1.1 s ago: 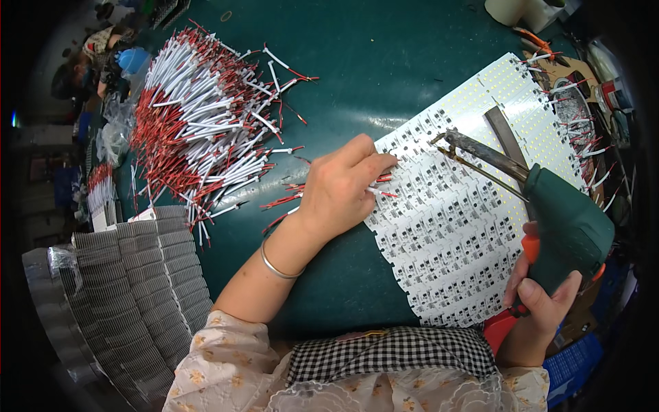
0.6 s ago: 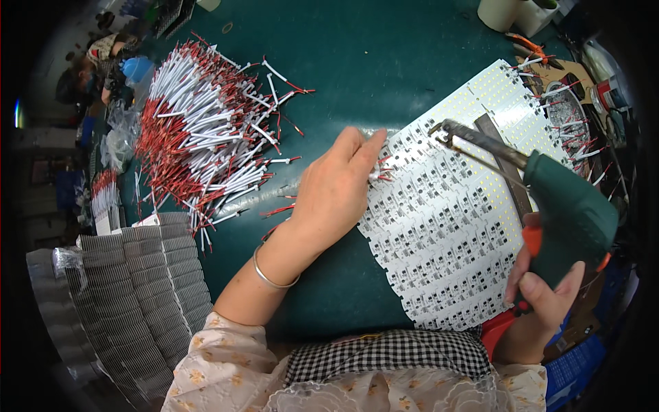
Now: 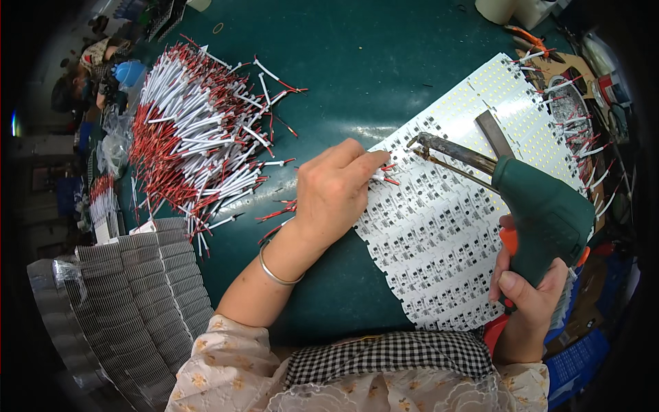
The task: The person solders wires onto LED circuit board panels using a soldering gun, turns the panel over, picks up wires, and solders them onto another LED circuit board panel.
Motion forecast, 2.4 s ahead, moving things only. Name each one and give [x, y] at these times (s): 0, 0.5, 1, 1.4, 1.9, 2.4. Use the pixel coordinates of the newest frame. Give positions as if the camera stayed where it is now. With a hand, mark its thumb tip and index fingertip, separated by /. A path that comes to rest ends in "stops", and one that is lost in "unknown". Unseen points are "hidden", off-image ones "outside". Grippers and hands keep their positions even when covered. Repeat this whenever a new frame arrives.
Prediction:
green soldering gun: [533, 201] [514, 199] [503, 200] [542, 196] [530, 214] [509, 219]
right hand: [508, 271]/[516, 213] [485, 270]/[493, 221] [476, 267]/[486, 223] [511, 266]/[520, 211] [499, 283]/[509, 231] [478, 281]/[490, 236]

